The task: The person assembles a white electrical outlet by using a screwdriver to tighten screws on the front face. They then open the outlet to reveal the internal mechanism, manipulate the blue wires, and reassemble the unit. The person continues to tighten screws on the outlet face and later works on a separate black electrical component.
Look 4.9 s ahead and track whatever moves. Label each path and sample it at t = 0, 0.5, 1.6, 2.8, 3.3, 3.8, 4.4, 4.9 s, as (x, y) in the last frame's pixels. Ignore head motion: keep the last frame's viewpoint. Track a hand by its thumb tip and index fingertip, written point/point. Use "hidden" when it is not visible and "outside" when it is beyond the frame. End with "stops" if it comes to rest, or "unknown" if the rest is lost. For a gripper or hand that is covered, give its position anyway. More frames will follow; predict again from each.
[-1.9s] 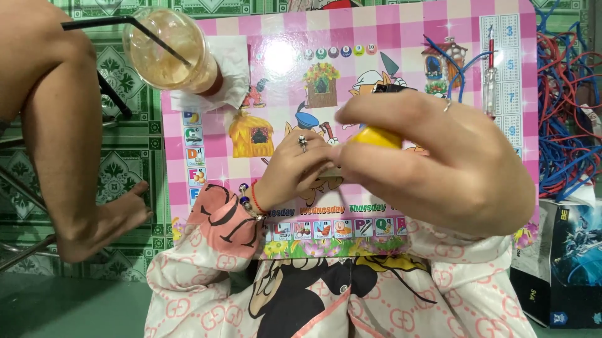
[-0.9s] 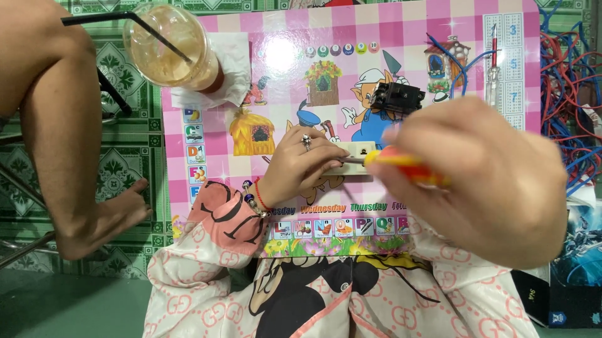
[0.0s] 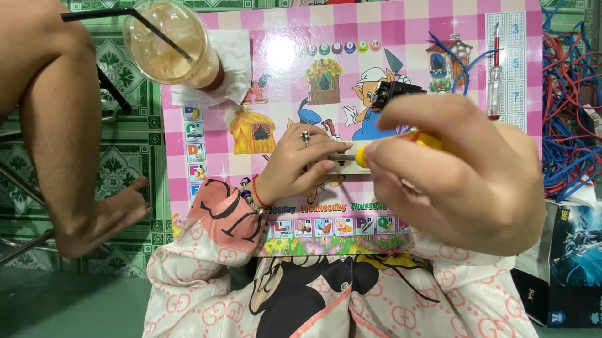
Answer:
red and yellow screwdriver: (386, 150) (381, 148) (407, 134) (432, 167) (472, 137) (401, 102) (533, 122) (527, 115)
left hand: (335, 167)/(347, 147) (318, 146)/(337, 141) (326, 151)/(335, 147) (329, 165)/(326, 158) (332, 158)/(326, 154) (330, 157)/(325, 152) (332, 157)/(325, 149) (339, 160)/(330, 149)
right hand: (374, 155)/(375, 150) (359, 167)/(363, 149) (388, 117)/(443, 72) (451, 179)/(475, 159) (486, 139)/(530, 90) (418, 112)/(450, 93) (559, 151)/(566, 140) (524, 150)/(547, 135)

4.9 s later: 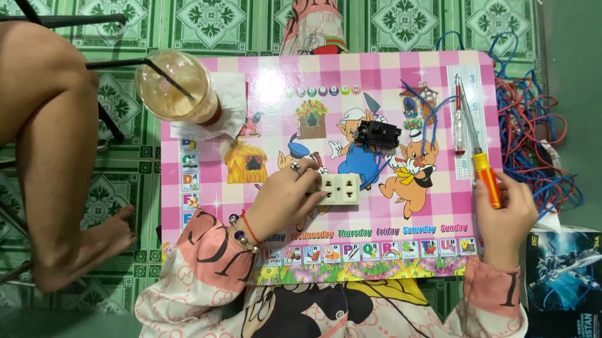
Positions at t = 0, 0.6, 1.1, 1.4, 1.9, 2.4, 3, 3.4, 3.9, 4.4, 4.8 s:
red and yellow screwdriver: (479, 155) (465, 161) stops
white outlet faceplate: (330, 189) (327, 194) (326, 191) (324, 191) (322, 189) (322, 189) (330, 205) (331, 198) (291, 172) (252, 177) (245, 182)
left hand: (323, 192)/(315, 183) (325, 189)/(313, 187) (318, 192)/(316, 187) (323, 187)/(314, 185) (308, 153)/(299, 151) (303, 156)/(306, 153) (273, 141)/(271, 140) (337, 215)/(333, 177) (298, 193)/(286, 152) (273, 201)/(261, 154) (314, 208)/(322, 178)
right hand: (481, 184)/(497, 172) (327, 218)/(326, 179) (322, 209)/(319, 173) (318, 209)/(315, 174) (355, 254)/(325, 249) unknown

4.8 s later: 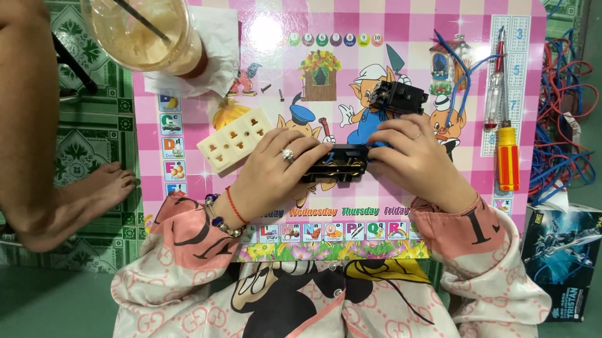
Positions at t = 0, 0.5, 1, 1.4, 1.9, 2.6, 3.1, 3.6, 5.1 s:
black outlet base with blue wires: (332, 163) (333, 160) (346, 163) (353, 157) (352, 158) (351, 158) (354, 161) (339, 183) (345, 172)
left hand: (317, 173)/(330, 140) (320, 178)/(319, 147) (349, 205)/(322, 163) (338, 189)/(331, 149) (337, 191)/(330, 154) (335, 187)/(326, 140) (341, 197)/(336, 141) (317, 161)/(320, 149) (314, 160)/(323, 128)
right hand: (366, 158)/(369, 150) (385, 151)/(389, 134) (377, 159)/(357, 144) (382, 144)/(360, 136) (379, 145)/(359, 134) (380, 145)/(362, 138) (374, 163)/(365, 149) (361, 168)/(343, 162) (369, 159)/(358, 142)

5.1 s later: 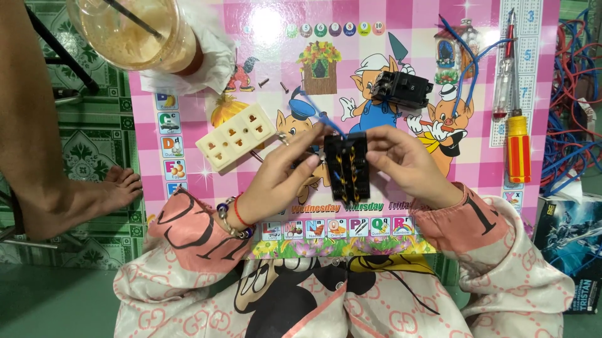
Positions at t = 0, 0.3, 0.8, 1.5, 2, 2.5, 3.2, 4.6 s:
white outlet faceplate: (236, 136) (236, 136) (236, 136) (236, 136) (236, 136) (236, 136) (236, 136) (334, 178)
black outlet base with blue wires: (347, 167) (349, 155) (347, 158) (340, 144) (346, 146) (347, 145) (341, 156) (371, 179)
left hand: (313, 156)/(322, 123) (291, 136)/(275, 98) (339, 187)/(331, 121) (326, 177)/(331, 132) (335, 184)/(349, 160) (292, 139)/(294, 112) (317, 165)/(324, 144) (345, 204)/(345, 159)
right hand: (372, 153)/(360, 136) (373, 149)/(373, 132) (369, 171)/(360, 154) (375, 163)/(372, 128) (358, 174)/(372, 120) (370, 177)/(375, 123) (363, 189)/(368, 139) (372, 212)/(368, 148)

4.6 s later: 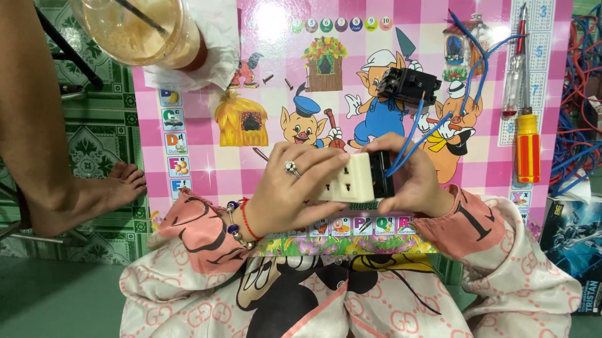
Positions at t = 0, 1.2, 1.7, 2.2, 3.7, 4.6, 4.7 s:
white outlet faceplate: (337, 178) (334, 180) (311, 156) (311, 162) (339, 180) (342, 184) (343, 184)
black outlet base with blue wires: (374, 177) (368, 184) (360, 173) (361, 171) (376, 175) stops
left hand: (347, 203)/(348, 157) (334, 200)/(341, 157) (306, 181)/(309, 120) (304, 180)/(312, 121) (347, 205)/(346, 162) (345, 201)/(353, 165) (344, 200)/(354, 164)
right hand: (375, 211)/(372, 145) (358, 217)/(365, 158) (407, 191)/(374, 130) (411, 187)/(378, 127) (370, 213)/(378, 146) (362, 209)/(382, 162) (361, 209)/(381, 162)

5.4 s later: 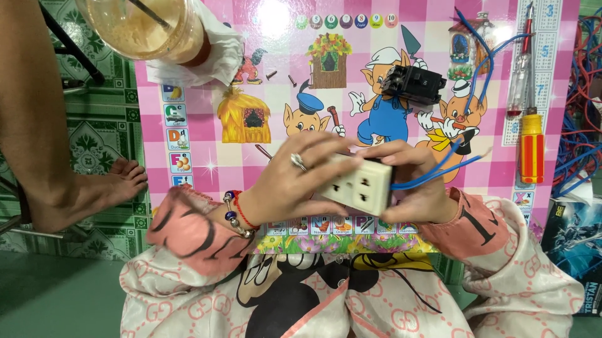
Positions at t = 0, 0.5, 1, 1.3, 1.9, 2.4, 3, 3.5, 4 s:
white outlet faceplate: (350, 183) (363, 157) (360, 158) (359, 155) stops
black outlet base with blue wires: (371, 169) (361, 138) (360, 136) (358, 132) stops
left hand: (349, 210)/(357, 155) (338, 188)/(330, 124) (338, 187)/(331, 129) (337, 187)/(331, 129) (336, 185)/(331, 129) (336, 186)/(333, 132) (333, 186)/(332, 133) (335, 179)/(333, 128) (334, 179)/(333, 128)
right hand: (369, 214)/(389, 162) (386, 172)/(394, 122) (383, 169)/(390, 124) (390, 173)/(386, 124) (384, 167)/(380, 120) (381, 175)/(377, 125) (375, 171)/(376, 126) (389, 155)/(378, 126) (393, 151)/(379, 133)

